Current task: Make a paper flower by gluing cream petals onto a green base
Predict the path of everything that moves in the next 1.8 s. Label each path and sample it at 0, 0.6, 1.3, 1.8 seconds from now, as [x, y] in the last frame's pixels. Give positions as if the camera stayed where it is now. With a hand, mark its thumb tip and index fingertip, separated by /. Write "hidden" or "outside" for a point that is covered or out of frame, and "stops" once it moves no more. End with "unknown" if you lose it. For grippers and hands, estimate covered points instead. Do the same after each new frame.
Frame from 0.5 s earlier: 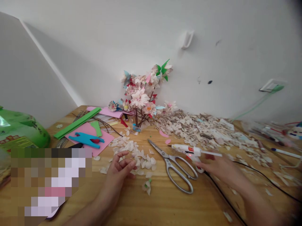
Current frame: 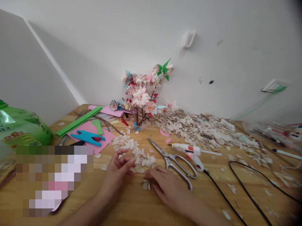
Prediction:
small cream paper flower with green base: [146, 185] [152, 177] [154, 170] [157, 172]
cream paper petal: [137, 160] [139, 164] [144, 169] [146, 172]
left hand: [135, 158]/[127, 151] [138, 161]/[131, 154] [143, 167]/[135, 159] [145, 169]/[137, 160]
right hand: [155, 182]/[146, 179] [150, 180]/[156, 165] [151, 177]/[162, 163] [153, 173]/[163, 163]

